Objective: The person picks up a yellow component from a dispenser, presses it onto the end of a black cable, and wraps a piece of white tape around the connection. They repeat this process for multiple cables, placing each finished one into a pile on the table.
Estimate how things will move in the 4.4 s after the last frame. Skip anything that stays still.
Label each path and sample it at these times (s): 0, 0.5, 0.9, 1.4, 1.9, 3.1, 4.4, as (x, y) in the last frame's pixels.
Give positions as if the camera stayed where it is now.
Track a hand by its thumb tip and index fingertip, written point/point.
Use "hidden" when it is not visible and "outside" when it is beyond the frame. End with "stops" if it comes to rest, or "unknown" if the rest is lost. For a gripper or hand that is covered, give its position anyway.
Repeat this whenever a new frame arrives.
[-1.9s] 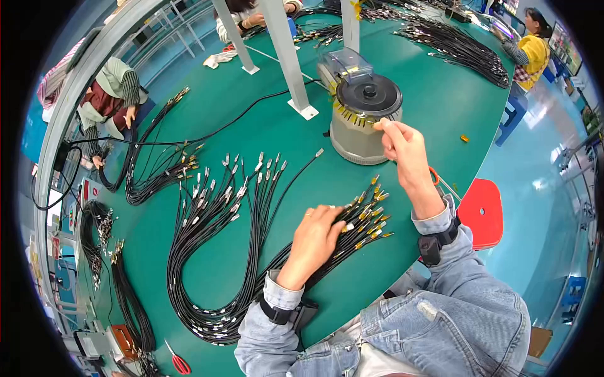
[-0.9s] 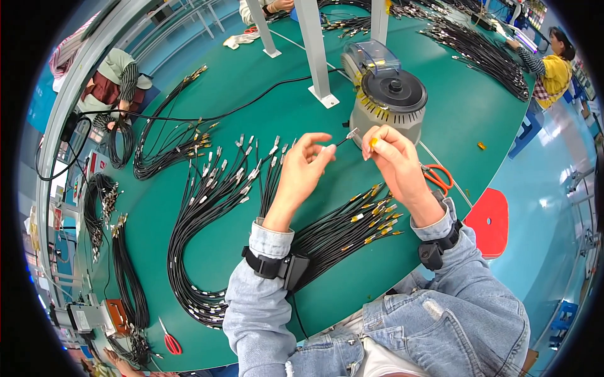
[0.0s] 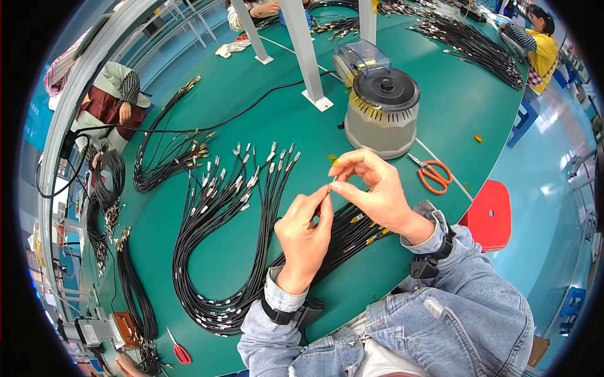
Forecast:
piece of yellow tape: (333, 159) (338, 160) (330, 192) stops
right hand: (336, 187)/(337, 165) (341, 182)/(342, 171) (333, 198)/(342, 201) stops

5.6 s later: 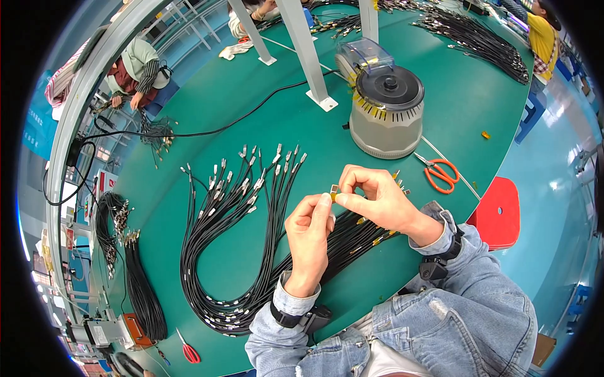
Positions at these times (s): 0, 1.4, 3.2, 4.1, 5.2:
right hand: (340, 201)/(351, 203) (340, 200)/(342, 198) (339, 198)/(345, 201) (338, 200)/(341, 201) (339, 196)/(339, 197)

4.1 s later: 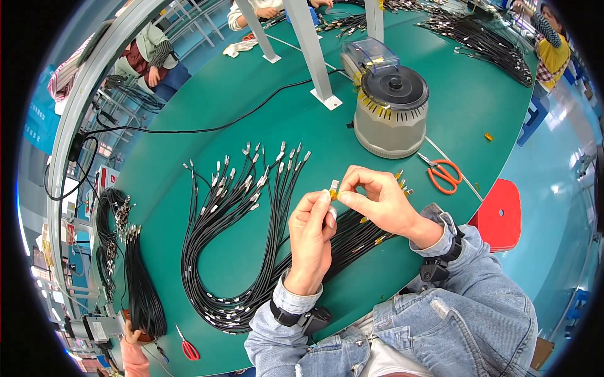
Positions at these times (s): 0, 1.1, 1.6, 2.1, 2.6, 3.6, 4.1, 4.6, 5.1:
left hand: (322, 195)/(331, 196) (331, 200)/(332, 201) (329, 200)/(332, 203) (331, 201)/(328, 201) (332, 203)/(329, 203) (320, 200)/(331, 203) (321, 200)/(334, 205) (324, 201)/(338, 207) (325, 201)/(343, 212)

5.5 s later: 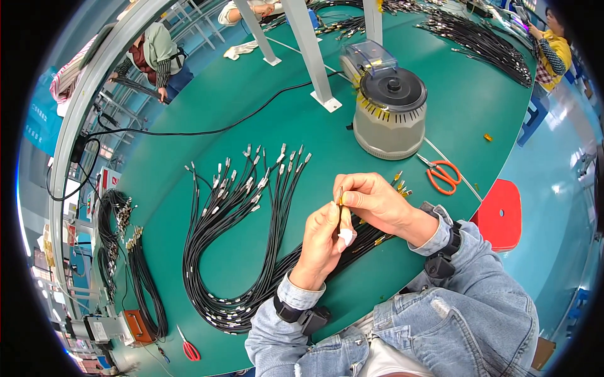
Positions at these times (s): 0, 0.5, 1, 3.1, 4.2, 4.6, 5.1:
black cable with metal connector: (340, 203) (341, 190) (374, 243) hidden hidden hidden hidden
black cable with metal connector: hidden hidden hidden (277, 198) (324, 191) (327, 194) (323, 203)
piece of yellow tape: (341, 200) (339, 186) (413, 258) hidden hidden hidden hidden
piece of yellow tape: hidden hidden (391, 117) (350, 213) (327, 191) (329, 192) (332, 193)
left hand: (328, 202)/(345, 224) (340, 199)/(352, 203) (350, 240)/(351, 216) (282, 196)/(277, 189) (320, 199)/(318, 188) (322, 202)/(322, 190) (323, 202)/(317, 186)
right hand: (343, 197)/(338, 202) (345, 184)/(339, 189) (398, 119)/(390, 124) (355, 209)/(358, 215) (331, 201)/(337, 202) stops

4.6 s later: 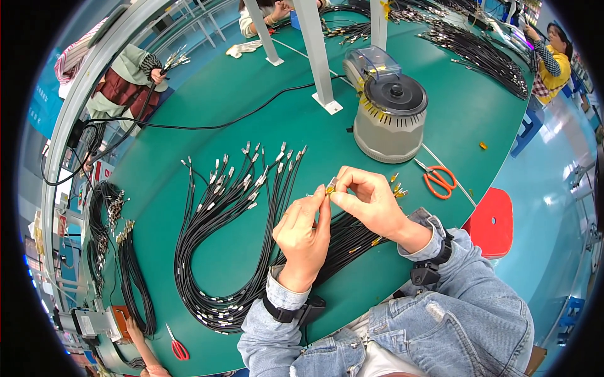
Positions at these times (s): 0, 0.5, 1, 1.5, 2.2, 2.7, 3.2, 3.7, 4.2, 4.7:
black cable with metal connector: (327, 191) (326, 200) (339, 187) (335, 189) (338, 190) (335, 191) (333, 193) (325, 188) (336, 190) (334, 195)
piece of yellow tape: (329, 189) (337, 190) (339, 188) (341, 185) (343, 187) (340, 187) (337, 189) (331, 186) (343, 185) (340, 188)
left hand: (321, 199)/(322, 188) (322, 200)/(318, 183) (325, 201)/(330, 187) (324, 201)/(323, 186) (328, 200)/(327, 190) (325, 200)/(330, 193) (325, 201)/(329, 196) (315, 198)/(320, 199) (319, 199)/(328, 203) (320, 199)/(333, 209)

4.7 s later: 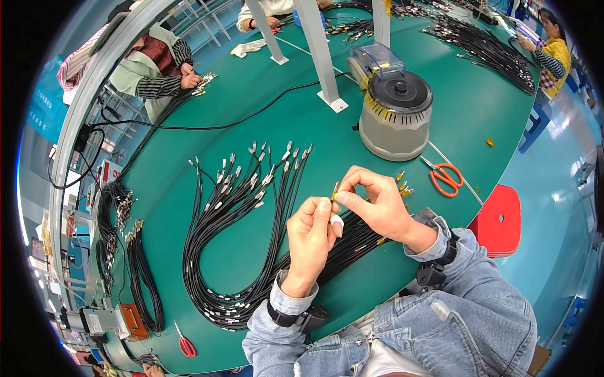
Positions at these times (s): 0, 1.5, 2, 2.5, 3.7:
black cable with metal connector: (333, 198) (351, 209) (328, 221) stops
piece of yellow tape: (335, 193) (366, 198) (353, 192) stops
piece of yellow tape: hidden (385, 113) (392, 97) hidden (360, 152)
left hand: (325, 198)/(338, 208) (348, 213)/(349, 202) (297, 195)/(289, 186) (290, 194)/(280, 189) (279, 192)/(276, 190)
right hand: (340, 198)/(341, 199) (390, 118)/(385, 123) (398, 107)/(391, 110) (410, 86)/(409, 80) (375, 160)/(362, 156)

